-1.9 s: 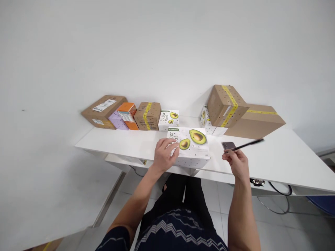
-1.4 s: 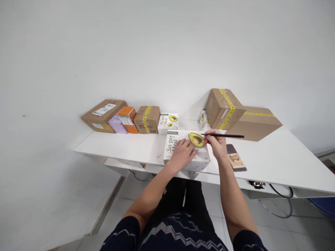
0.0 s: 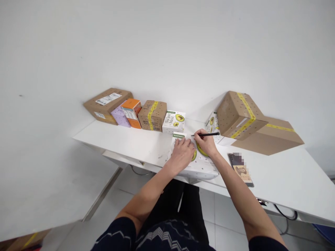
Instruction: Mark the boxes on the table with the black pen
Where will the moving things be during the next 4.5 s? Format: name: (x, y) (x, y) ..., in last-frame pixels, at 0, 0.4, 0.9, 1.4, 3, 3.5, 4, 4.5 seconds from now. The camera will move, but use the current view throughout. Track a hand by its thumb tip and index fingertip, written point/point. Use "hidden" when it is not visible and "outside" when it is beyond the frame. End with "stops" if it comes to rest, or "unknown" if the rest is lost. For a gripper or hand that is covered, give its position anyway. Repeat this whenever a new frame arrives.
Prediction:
large white avocado-print box: (193, 157) (193, 156) (195, 155) (194, 157) hidden (209, 154) (183, 149) (195, 158)
black pen: (206, 135) (205, 135) (242, 158) hidden hidden hidden hidden hidden
smartphone with patterned case: (241, 169) (241, 169) (241, 169) (241, 169) (191, 166) (189, 163) (203, 166) (244, 171)
right hand: (195, 135)/(195, 137) (195, 135)/(195, 137) (227, 154)/(226, 157) (222, 163)/(227, 163) (205, 156)/(180, 154) (202, 154)/(179, 150) (218, 159)/(197, 149) (239, 172)/(250, 168)

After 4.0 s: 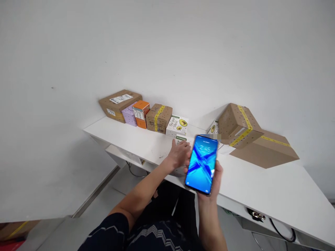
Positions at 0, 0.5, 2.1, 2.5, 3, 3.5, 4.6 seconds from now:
large white avocado-print box: (184, 151) (195, 160) (139, 133) (141, 132) (149, 130) stops
smartphone with patterned case: (202, 165) (241, 180) (240, 185) stops
left hand: (189, 149)/(191, 150) (190, 150)/(192, 151) (136, 144)/(116, 142) (141, 142)/(126, 139) (162, 148)/(152, 140) (262, 145)/(258, 126) unknown
right hand: (216, 159)/(198, 149) (235, 179)/(246, 177) (165, 156)/(164, 151) (185, 165)/(183, 161) (216, 176)/(208, 176) (228, 176)/(221, 181) (218, 170)/(216, 170)

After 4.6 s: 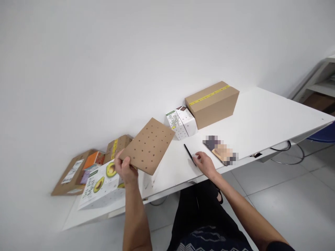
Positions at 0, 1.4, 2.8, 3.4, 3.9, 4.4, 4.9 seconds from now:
black pen: (190, 155) (203, 164) (211, 173) (206, 171) (207, 172) (209, 170) (218, 158)
brown dotted box with yellow tape: hidden (170, 165) (175, 165) (172, 163) (174, 162) (177, 160) (169, 167)
right hand: (194, 157)/(195, 157) (193, 166)/(193, 162) (202, 170)/(199, 166) (194, 170)/(195, 164) (196, 172)/(197, 163) (200, 171)/(200, 162) (220, 147)/(201, 152)

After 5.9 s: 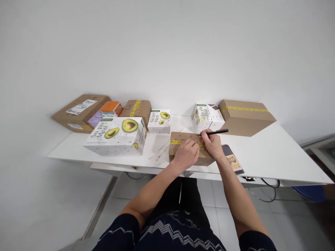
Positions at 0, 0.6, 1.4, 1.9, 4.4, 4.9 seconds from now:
smartphone with patterned case: (233, 160) (233, 160) (233, 160) (233, 160) (199, 154) (199, 153)
brown dotted box with yellow tape: (191, 149) (191, 148) (191, 148) (194, 148) (184, 141) (184, 140)
left hand: (198, 148)/(199, 150) (198, 148)/(199, 150) (198, 147)/(199, 149) (198, 148)/(199, 150) (183, 152)/(195, 149) (182, 149)/(189, 145)
right hand: (202, 132)/(201, 136) (201, 132)/(199, 137) (206, 129)/(204, 133) (214, 158)/(213, 157) (207, 149)/(195, 146) (208, 148)/(192, 144)

